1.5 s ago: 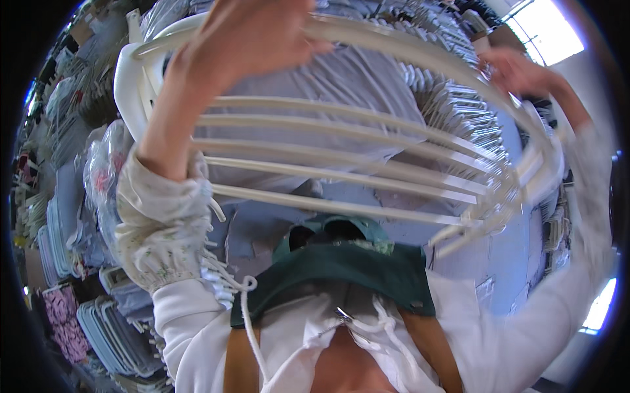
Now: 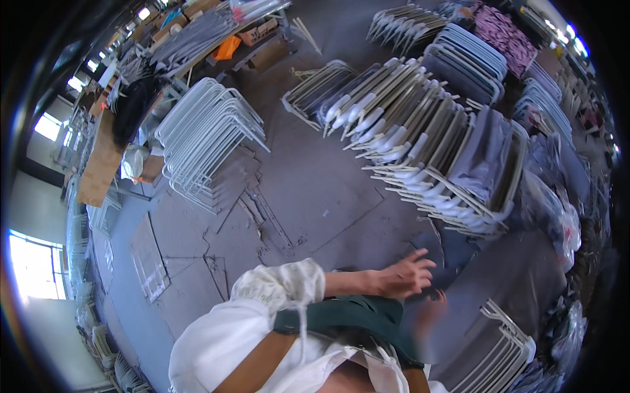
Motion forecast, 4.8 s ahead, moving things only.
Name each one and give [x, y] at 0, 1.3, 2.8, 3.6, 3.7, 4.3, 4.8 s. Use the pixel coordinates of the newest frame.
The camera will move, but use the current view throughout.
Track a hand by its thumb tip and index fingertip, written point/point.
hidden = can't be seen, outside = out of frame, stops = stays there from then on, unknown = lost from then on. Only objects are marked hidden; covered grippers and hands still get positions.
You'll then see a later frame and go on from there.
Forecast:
bare cream metal folding rack frame: [497, 356] [497, 356] [497, 356] [497, 356] [497, 356] [497, 356] outside
cream folding rack with gray fabric cover: [320, 93] [313, 78] [343, 78] [348, 88] [348, 81] hidden hidden
left hand: [416, 295]/[425, 287] [281, 96]/[282, 103] [348, 105]/[347, 106] [335, 107]/[337, 105] [335, 115]/[338, 115] [445, 234]/[449, 236] [528, 316]/[528, 308]
right hand: [430, 299]/[437, 293] [284, 96]/[291, 103] [317, 116]/[323, 116] [306, 149]/[308, 150] [310, 172]/[313, 173] [376, 264]/[380, 264] outside

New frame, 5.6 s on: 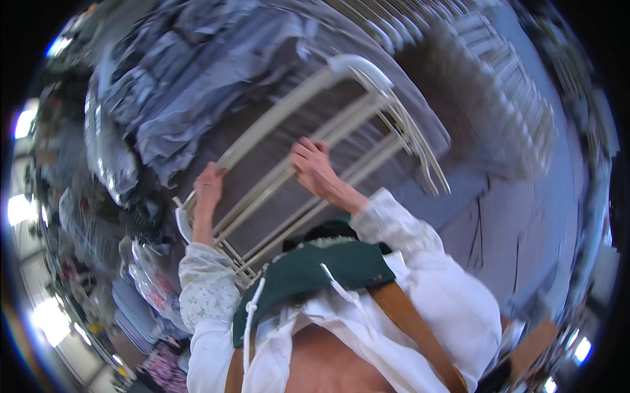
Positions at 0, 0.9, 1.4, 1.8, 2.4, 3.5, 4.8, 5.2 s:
bare cream metal folding rack frame: [300, 157] [286, 177] [286, 177] [286, 177] [286, 177] [294, 177] [302, 170] [302, 170]
gray fabric cover: hidden [191, 78] [349, 249] [341, 268] [344, 248] [332, 235] [309, 243] [322, 234]
left hand: [227, 170]/[218, 170] [122, 138]/[119, 131] [240, 294]/[232, 282] [280, 276]/[269, 268] [293, 287]/[285, 275] [327, 210]/[320, 205] [254, 263]/[259, 254] [249, 250]/[251, 249]
right hand: [301, 171]/[299, 169] outside [478, 103]/[480, 94] [280, 285]/[282, 269] [346, 245]/[326, 209] [343, 199]/[334, 197] [264, 250]/[265, 245] [304, 227]/[293, 204]

